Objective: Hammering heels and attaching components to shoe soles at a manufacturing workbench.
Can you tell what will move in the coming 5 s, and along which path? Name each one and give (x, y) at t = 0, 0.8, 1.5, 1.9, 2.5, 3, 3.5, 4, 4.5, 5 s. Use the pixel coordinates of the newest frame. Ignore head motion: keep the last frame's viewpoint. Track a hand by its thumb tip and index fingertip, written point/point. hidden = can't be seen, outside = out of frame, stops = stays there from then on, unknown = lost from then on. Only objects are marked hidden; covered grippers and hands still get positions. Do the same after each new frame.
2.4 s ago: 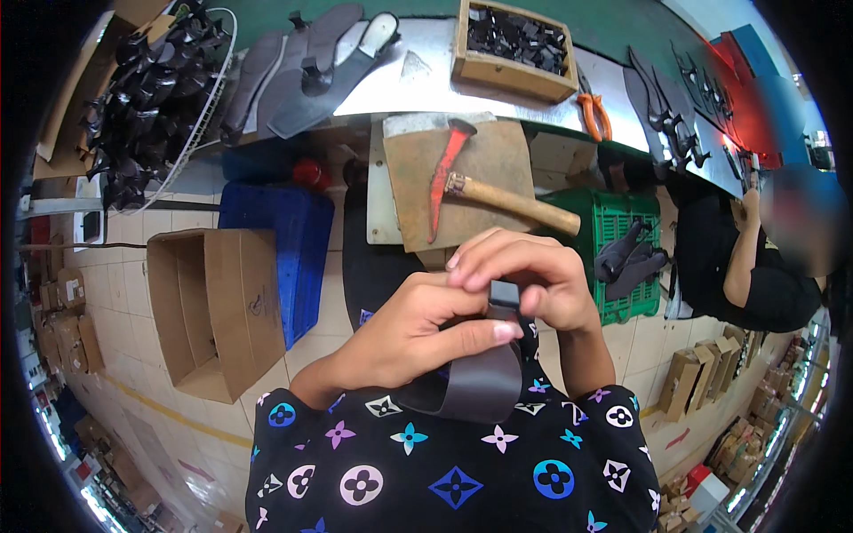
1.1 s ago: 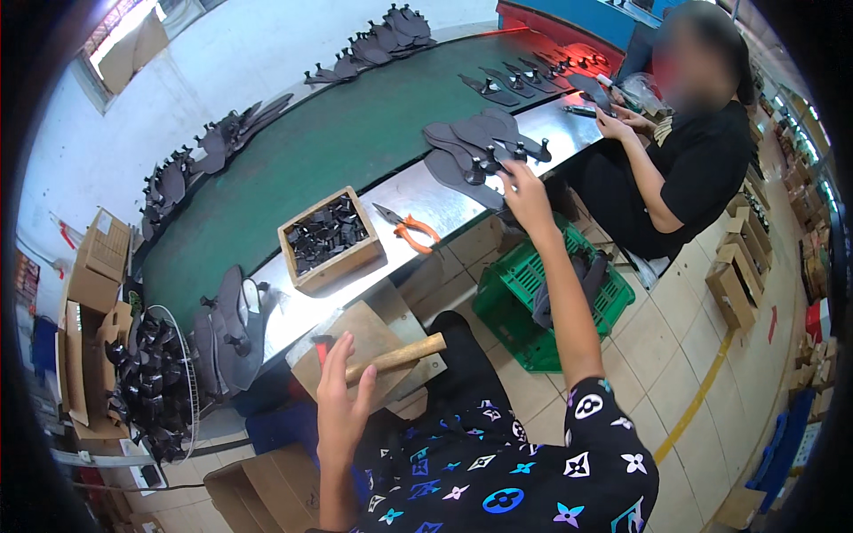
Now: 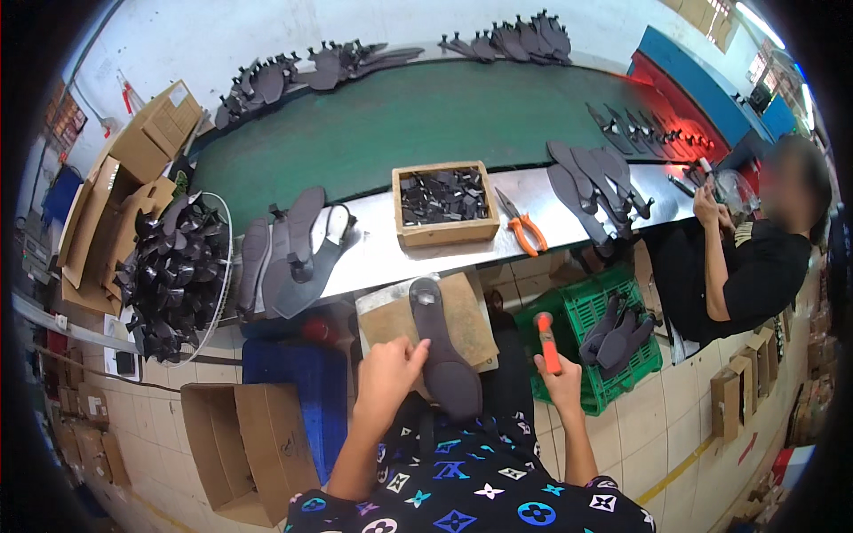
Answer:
dark heeled sandal sole: (441, 349) (456, 361) (456, 361) (456, 361) (448, 357) (455, 357) (455, 357) (455, 357) (455, 357) (445, 357)
red hammer with wooden handle: (549, 349) (580, 300) (563, 315) (559, 306) (549, 296) (613, 357) (609, 344) (590, 329) (555, 318) (531, 274)
small black heel tip: hidden (467, 231) (490, 325) (478, 319) hidden hidden hidden hidden hidden hidden
small black heel tip: hidden hidden hidden hidden hidden hidden (444, 193) (508, 333) (489, 337) (487, 285)
left hand: (420, 343)/(405, 355) (462, 238)/(454, 243) (471, 335)/(476, 342) (466, 333)/(468, 338) (454, 306)/(447, 274) (434, 224)/(433, 210) (443, 196)/(444, 188) (479, 349)/(497, 346) (477, 342)/(480, 327) (469, 308)/(466, 288)
right hand: (536, 360)/(545, 370) (545, 300)/(538, 294) (494, 338)/(492, 309) (487, 331)/(485, 308) (501, 310)/(495, 297) (576, 357)/(568, 333) (573, 335)/(569, 316) (513, 352)/(508, 324) (496, 356)/(496, 330) (494, 296)/(497, 283)

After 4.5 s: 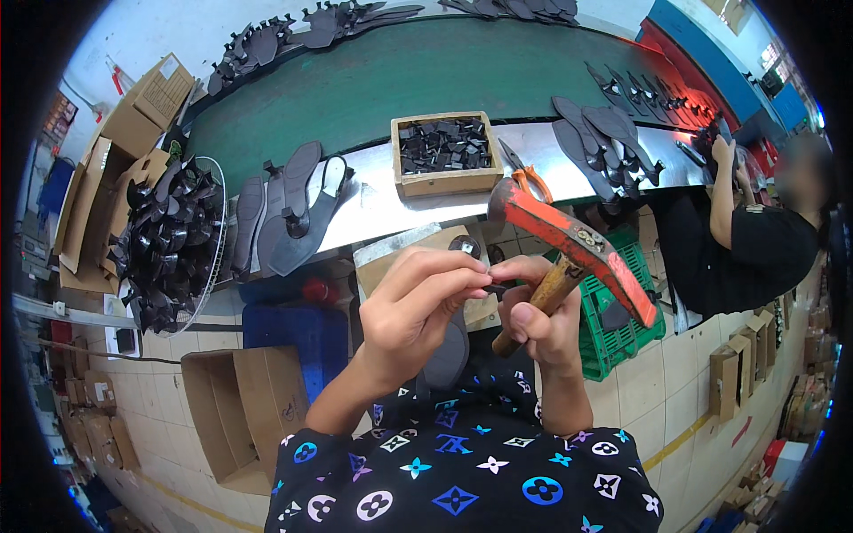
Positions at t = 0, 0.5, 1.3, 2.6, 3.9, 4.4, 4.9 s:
dark heeled sandal sole: (449, 326) (445, 315) (453, 313) (455, 316) (460, 462) (458, 444) (463, 440)
red hammer with wooden handle: (562, 270) (536, 227) (442, 255) (480, 273) (433, 293) stops
small black heel tip: (493, 289) (489, 238) hidden hidden (479, 419) (459, 383) (460, 379)
left hand: (480, 294)/(483, 277) (471, 263)/(467, 243) (429, 262)/(423, 242) (431, 267)/(424, 233) (462, 444)/(471, 438) (448, 404)/(488, 400) (453, 403)/(471, 396)
right hand: (501, 310)/(500, 282) (497, 250)/(500, 236) (446, 262)/(439, 243) (475, 285)/(476, 268) (481, 431)/(470, 402) (465, 393)/(442, 383) (448, 398)/(423, 383)

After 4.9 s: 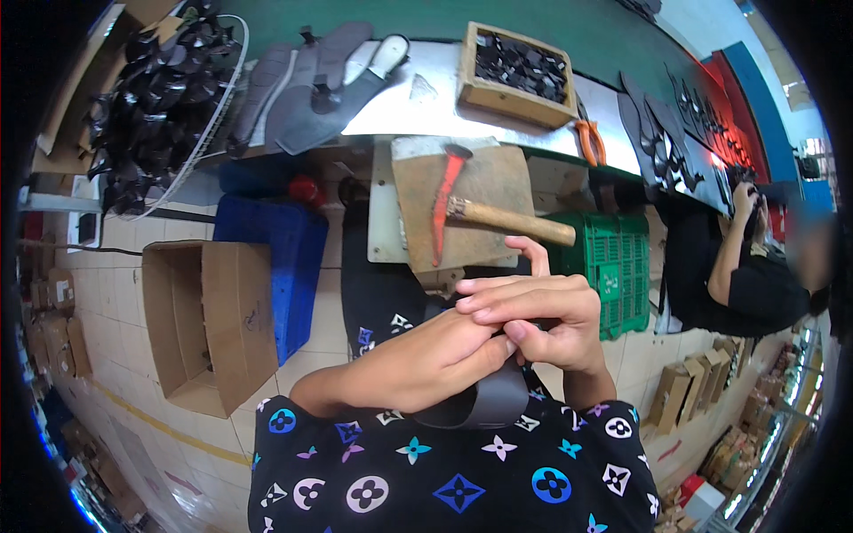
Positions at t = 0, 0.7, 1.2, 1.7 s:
dark heeled sandal sole: (485, 389) (489, 375) (490, 381) (490, 372)
small black heel tip: (523, 318) (509, 313) (510, 309) (511, 306)
left hand: (518, 346)/(522, 341) (501, 331)/(513, 341) (498, 333)/(500, 336) (501, 325)/(517, 349)
right hand: (502, 339)/(479, 315) (521, 321)/(480, 303) (500, 321)/(477, 314) (537, 308)/(486, 294)

